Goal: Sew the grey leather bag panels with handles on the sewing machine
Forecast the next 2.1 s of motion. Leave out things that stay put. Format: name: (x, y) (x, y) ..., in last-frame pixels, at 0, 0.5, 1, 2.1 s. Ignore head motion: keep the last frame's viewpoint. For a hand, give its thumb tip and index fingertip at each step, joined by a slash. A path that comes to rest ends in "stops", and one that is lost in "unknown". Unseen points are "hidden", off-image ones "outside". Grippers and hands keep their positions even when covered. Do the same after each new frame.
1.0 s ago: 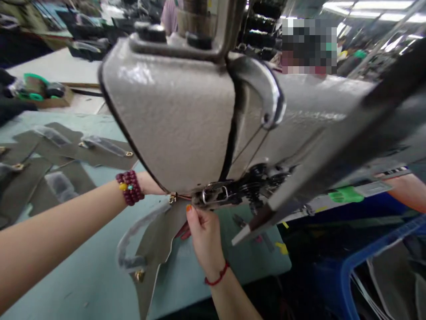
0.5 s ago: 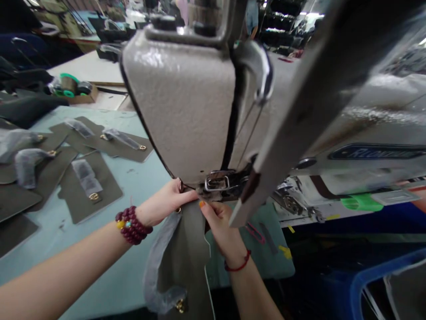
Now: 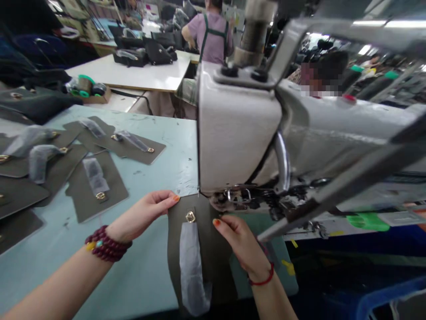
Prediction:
left hand: (181, 199)/(179, 207) (167, 228)/(168, 212) (207, 232)/(213, 222) (207, 207)/(213, 200)
right hand: (214, 220)/(225, 236) (222, 229)/(216, 231) (212, 240)/(208, 254) (213, 220)/(209, 238)

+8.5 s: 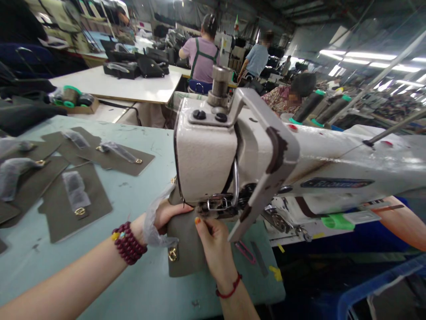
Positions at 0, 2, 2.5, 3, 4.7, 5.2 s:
grey leather panel with wrapped handle: (186, 229) (190, 231) (184, 230) (173, 217) (169, 210) (167, 204)
left hand: (194, 204)/(199, 203) (202, 211)/(203, 201) unknown
right hand: (198, 219)/(199, 238) (208, 224)/(200, 236) (200, 225)/(195, 238) (197, 227)/(188, 241) (198, 226)/(190, 239) (190, 239)/(182, 255)

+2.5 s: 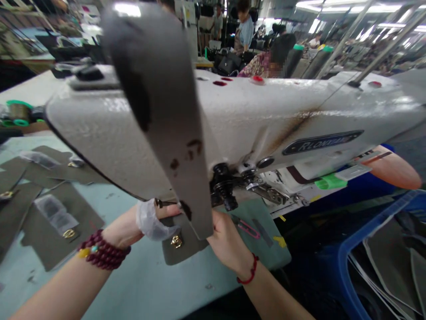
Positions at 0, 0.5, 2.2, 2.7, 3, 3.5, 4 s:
grey leather panel with wrapped handle: (180, 227) (165, 216) (159, 211) (156, 205) (151, 223) (154, 230) (137, 243)
right hand: (195, 217)/(193, 231) (191, 220)/(187, 236) (193, 219)/(189, 233) (187, 233)/(183, 250) (200, 232)/(205, 253) (189, 214)/(202, 234) (193, 212)/(196, 231)

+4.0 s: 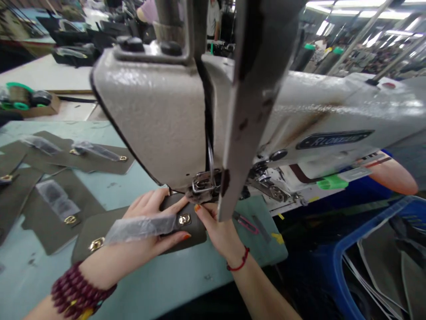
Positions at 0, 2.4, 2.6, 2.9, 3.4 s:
grey leather panel with wrapped handle: (141, 231) (134, 218) (139, 215) (155, 216) (135, 223)
right hand: (196, 205)/(198, 223) (196, 196)/(190, 217) (198, 196)/(190, 217) (196, 196)/(194, 219) (197, 203)/(195, 220)

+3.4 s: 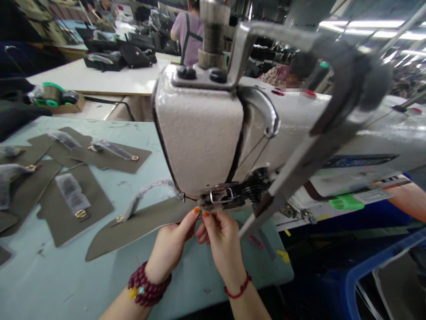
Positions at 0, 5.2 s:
grey leather panel with wrapped handle: (143, 225) (198, 255)
left hand: (197, 212)/(191, 232) (194, 202)/(201, 202)

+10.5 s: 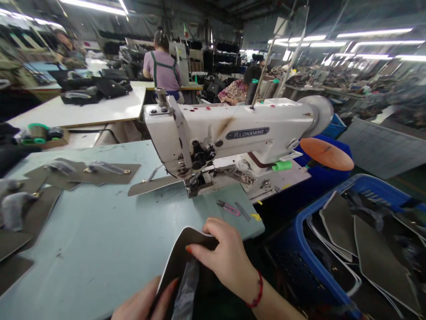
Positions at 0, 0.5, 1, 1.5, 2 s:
grey leather panel with wrapped handle: (186, 280) (182, 286) (148, 221) (163, 179) (170, 186)
right hand: (187, 247)/(205, 246) (195, 233)/(200, 246) (172, 219)/(169, 226) (180, 198)/(182, 211) (184, 189)/(184, 204)

